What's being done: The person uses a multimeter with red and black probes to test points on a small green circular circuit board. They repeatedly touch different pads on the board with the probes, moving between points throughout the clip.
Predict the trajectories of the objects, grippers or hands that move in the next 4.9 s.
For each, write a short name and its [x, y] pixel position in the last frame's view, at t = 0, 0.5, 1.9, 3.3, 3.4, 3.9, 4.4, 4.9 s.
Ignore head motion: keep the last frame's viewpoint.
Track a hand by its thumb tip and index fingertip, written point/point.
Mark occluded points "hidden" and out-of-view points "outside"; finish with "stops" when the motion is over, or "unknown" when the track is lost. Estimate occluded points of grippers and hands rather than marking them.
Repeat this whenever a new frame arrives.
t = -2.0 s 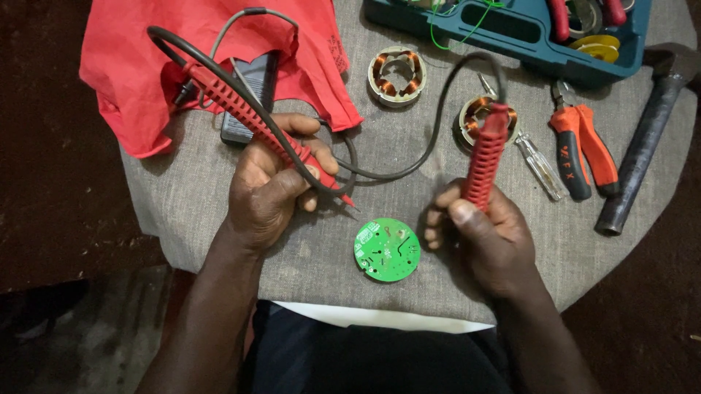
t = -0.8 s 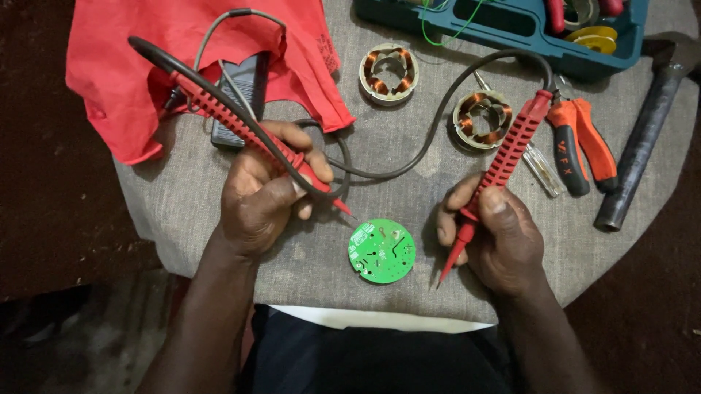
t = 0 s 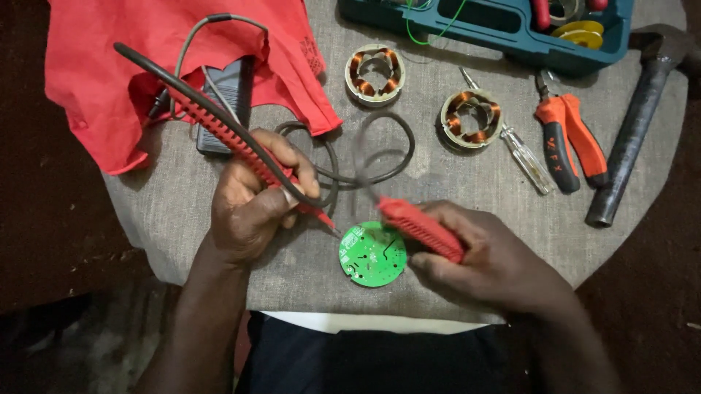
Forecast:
red test probe with display: [248, 151] [247, 153] [254, 152] [253, 153] [253, 153] [258, 166] [264, 177] [281, 151]
red ribbed test probe: [429, 232] [419, 223] [429, 205] [415, 220] [416, 220] [411, 223] [428, 204] [467, 178]
round green circuit board: [372, 254] [371, 261] [385, 229] [379, 236] [379, 237] [378, 236] [388, 234] [388, 234]
left hand: [294, 191]/[293, 162] [294, 190]/[295, 161] [301, 189]/[301, 160] [299, 192]/[299, 164] [300, 193]/[300, 164] [297, 205]/[295, 192] [273, 207]/[318, 180] [310, 193]/[322, 165]
right hand: [414, 266]/[406, 247] [402, 256]/[394, 237] [411, 240]/[397, 213] [397, 256]/[400, 245] [396, 257]/[400, 245] [396, 259]/[398, 249] [420, 242]/[411, 228] [474, 194]/[436, 185]

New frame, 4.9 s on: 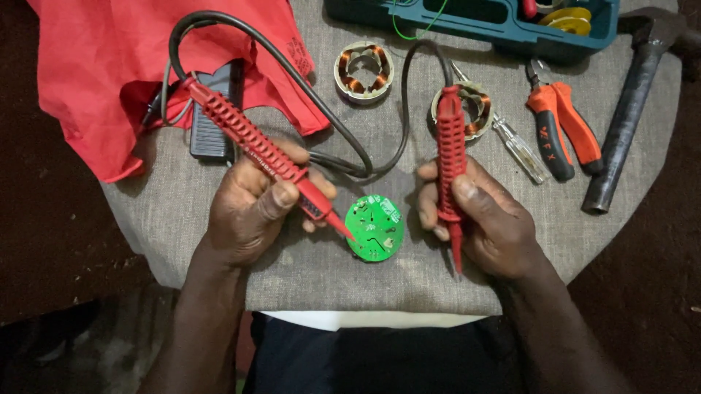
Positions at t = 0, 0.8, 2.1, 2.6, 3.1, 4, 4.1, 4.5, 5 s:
red test probe with display: [263, 151] [274, 154] [281, 184] stops
red ribbed test probe: [452, 170] [470, 156] [467, 154] stops
left hand: [294, 191]/[306, 163] [313, 200]/[327, 160] [312, 224]/[332, 193] stops
right hand: [460, 185]/[422, 178] [466, 170]/[438, 139] [446, 177]/[439, 131] [443, 178]/[438, 131] [440, 179]/[435, 133] stops

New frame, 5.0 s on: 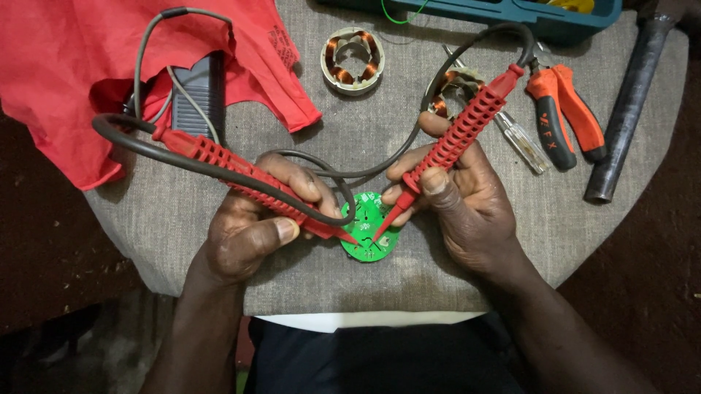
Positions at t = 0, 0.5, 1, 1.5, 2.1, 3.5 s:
red test probe with display: [255, 181] [257, 182] [255, 180] [216, 142] [238, 142] [144, 75]
red ribbed test probe: [452, 146] [455, 145] [458, 143] [423, 148] [322, 156] [204, 112]
round green circuit board: [368, 227] [368, 227] [368, 227] [368, 227] [368, 227] [365, 34]
left hand: [294, 229]/[313, 196] [294, 229]/[313, 196] [293, 228]/[310, 195] [265, 173]/[271, 143] [262, 168]/[283, 133] [176, 106]/[144, 97]
right hand: [428, 172]/[421, 123] [429, 172]/[424, 123] [432, 170]/[427, 121] [405, 182]/[425, 120] [310, 198]/[317, 120] outside

